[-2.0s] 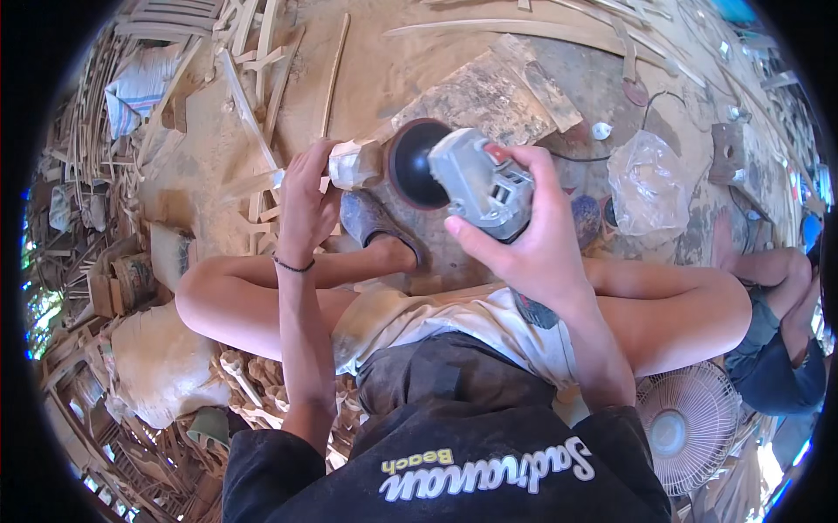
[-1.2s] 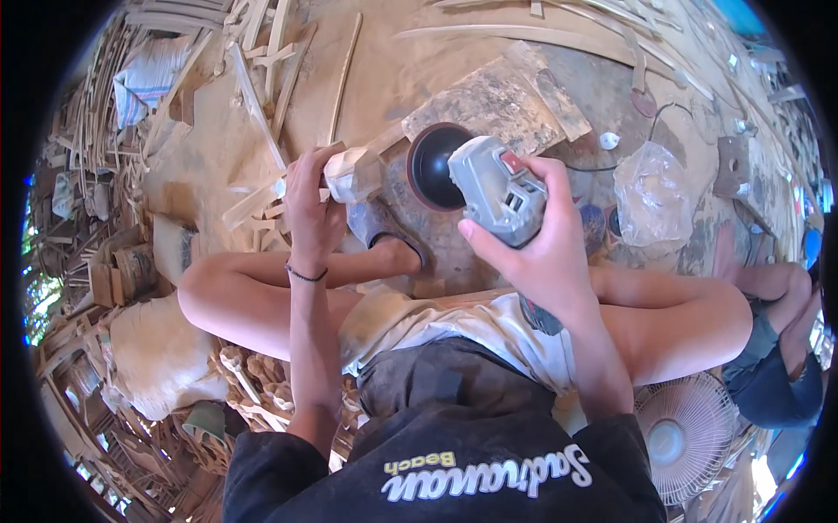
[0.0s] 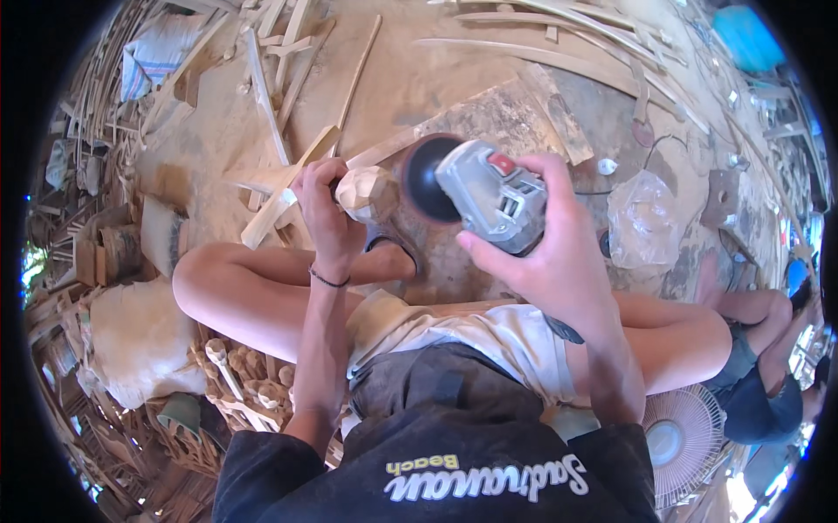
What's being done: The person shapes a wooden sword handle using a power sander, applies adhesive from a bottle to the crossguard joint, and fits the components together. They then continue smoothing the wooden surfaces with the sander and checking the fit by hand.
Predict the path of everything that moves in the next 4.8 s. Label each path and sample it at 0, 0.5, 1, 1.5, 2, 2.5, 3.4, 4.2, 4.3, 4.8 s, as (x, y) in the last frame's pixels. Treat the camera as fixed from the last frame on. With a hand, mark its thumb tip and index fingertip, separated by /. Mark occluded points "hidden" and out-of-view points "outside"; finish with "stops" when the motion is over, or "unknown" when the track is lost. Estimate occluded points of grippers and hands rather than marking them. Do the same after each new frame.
wooden sword with faceted pommel: (356, 192) (294, 182) (301, 204) (285, 204) (277, 215) (272, 219) (270, 218) (148, 217) (155, 205) (184, 164)
angle grinder with sanding disc: (495, 200) (480, 207) (296, 247) (284, 248) (272, 270) (331, 246) (418, 236) (604, 261) (631, 265) (642, 174)
left hand: (370, 184)/(346, 167) (375, 190)/(363, 171) (404, 195)/(375, 190) (380, 196)/(356, 206) (370, 195)/(344, 213) (360, 200)/(339, 223) (315, 198)/(298, 235) (90, 324)/(65, 254) unknown
right hand: (471, 239)/(520, 167) (493, 234)/(537, 174) (467, 256)/(484, 165) (456, 255)/(472, 165) (437, 286)/(461, 191) (453, 273)/(488, 191) (438, 276)/(468, 200) (557, 229)/(563, 204) (608, 206)/(586, 199) (660, 153)/(617, 130)

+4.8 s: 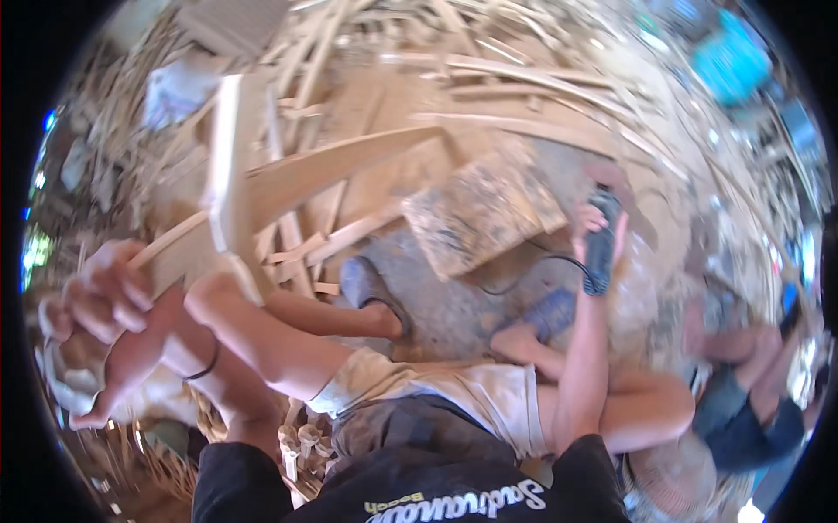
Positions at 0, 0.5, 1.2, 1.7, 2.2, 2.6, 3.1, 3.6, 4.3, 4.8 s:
wooden sword with faceted pommel: (220, 220) (172, 173) (49, 284) (284, 129) (433, 13) (333, 7) (318, 41) (321, 67) (241, 82) (234, 82)
angle grinder with sanding disc: (601, 238) (590, 190) (578, 202) (573, 213) stops
left hand: (100, 431)/(64, 331) (78, 372)/(83, 369) unknown
right hand: (629, 214)/(587, 198) (607, 186)/(581, 178) (578, 215)/(570, 223) (554, 245)/(551, 262) (633, 272)/(649, 273) (518, 339)/(521, 335) (612, 281)/(617, 284) (633, 203)/(636, 199) (400, 167)/(382, 93) (408, 194)/(402, 109)

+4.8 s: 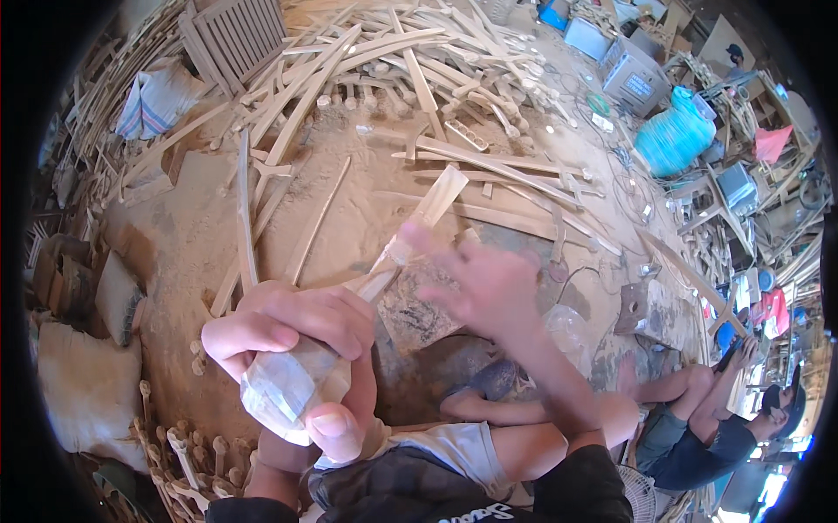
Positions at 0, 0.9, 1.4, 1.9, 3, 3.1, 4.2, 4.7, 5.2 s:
wooden sword with faceted pommel: (392, 260) (448, 277) (413, 242) (415, 250) (411, 264) (410, 265) (403, 285) (413, 284) (418, 279)
small white glue bottle: (533, 308) (533, 308) (545, 303) (471, 284) (488, 283) (499, 283) (457, 314) (470, 316) (482, 314)
left hand: (344, 449)/(280, 331) (297, 451)/(291, 328) (370, 451)/(300, 349) (410, 463)/(339, 374) (398, 470)/(338, 367) (393, 469)/(333, 362) (406, 488)/(350, 411) stops
right hand: (415, 303)/(417, 232) (552, 315)/(553, 317) (539, 296)/(540, 301) (459, 311)/(482, 292) (486, 296)/(497, 280) (501, 290)/(508, 274) (443, 322)/(464, 314) (451, 324)/(471, 313) (463, 321)/(479, 311)

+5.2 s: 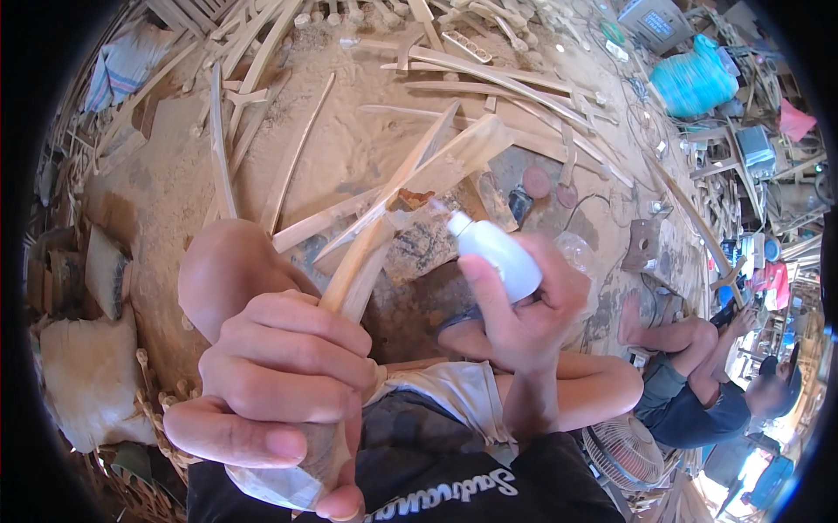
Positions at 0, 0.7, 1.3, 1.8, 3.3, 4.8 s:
wooden sword with faceted pommel: (395, 207) (400, 200) (267, 172) (270, 121) (141, 235) (220, 169)
small white glue bottle: (496, 256) (532, 216) (464, 213) stops
left hand: (393, 513)/(288, 452) (370, 514)/(268, 435) (121, 450)/(69, 333) (121, 400)/(89, 307) (134, 381)/(109, 292) (156, 489)/(68, 285)
right hand: (467, 260)/(489, 246) (531, 222)/(527, 206) (488, 235)/(495, 220) (383, 161)/(387, 152) (295, 237)/(280, 112) (569, 257)/(570, 261)

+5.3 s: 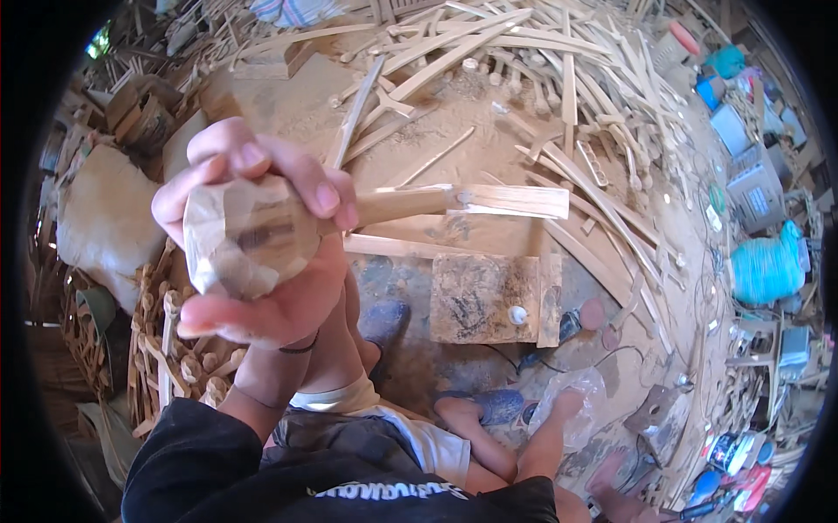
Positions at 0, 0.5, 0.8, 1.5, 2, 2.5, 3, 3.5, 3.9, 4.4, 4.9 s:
wooden sword with faceted pommel: (452, 199) (466, 215) (418, 192) (451, 203) (463, 218) (450, 212) (432, 208) (445, 209) (463, 220) (464, 221) (458, 213)
small white glue bottle: (517, 315) (517, 315) (517, 315) (517, 315) (525, 314) (498, 305) (496, 295) (503, 299) (504, 310) (528, 308) (521, 307)
left hand: (183, 380)/(204, 173) (223, 410)/(229, 234) (227, 397)/(221, 224) (214, 356)/(237, 230) (191, 355)/(225, 235) (231, 424)/(221, 252) (236, 427)/(224, 242) (230, 429)/(224, 247) (221, 420)/(233, 257) (173, 323)/(229, 232) (164, 331)/(215, 207)
right hand: (572, 391)/(572, 396) (508, 270)/(520, 249) (495, 278)/(488, 218) (459, 304)/(457, 248) (513, 314)/(530, 312) (472, 294)/(497, 292) (469, 285)/(494, 288) (471, 290)/(496, 291) (477, 301)/(499, 305) (522, 314)/(535, 311) (595, 405)/(601, 410)

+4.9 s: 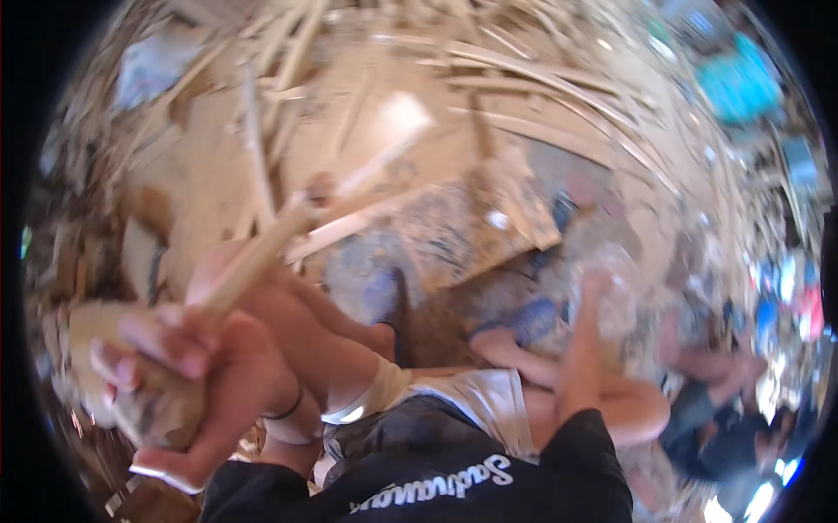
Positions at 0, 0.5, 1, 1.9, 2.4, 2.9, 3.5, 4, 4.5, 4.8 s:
wooden sword with faceted pommel: (314, 196) (306, 205) (227, 244) (155, 292) (174, 287) (279, 199) (256, 204) (250, 217) (174, 267) (176, 277)
left hand: (159, 475)/(121, 362) (200, 522)/(110, 391) (212, 515)/(114, 408) (198, 505)/(108, 395) (179, 493)/(107, 394) (123, 405)/(121, 346) (119, 450)/(84, 351) (130, 430)/(95, 349) (115, 391)/(99, 336) (116, 390)/(102, 338)
right hand: (607, 272)/(615, 274) (579, 268)/(579, 270) (606, 251)/(603, 252) (376, 226)/(373, 175) (380, 243)/(400, 154) (570, 262)/(573, 265) (578, 275)/(584, 271) (585, 215)/(593, 209) (322, 223)/(321, 147) (291, 261)/(294, 159)

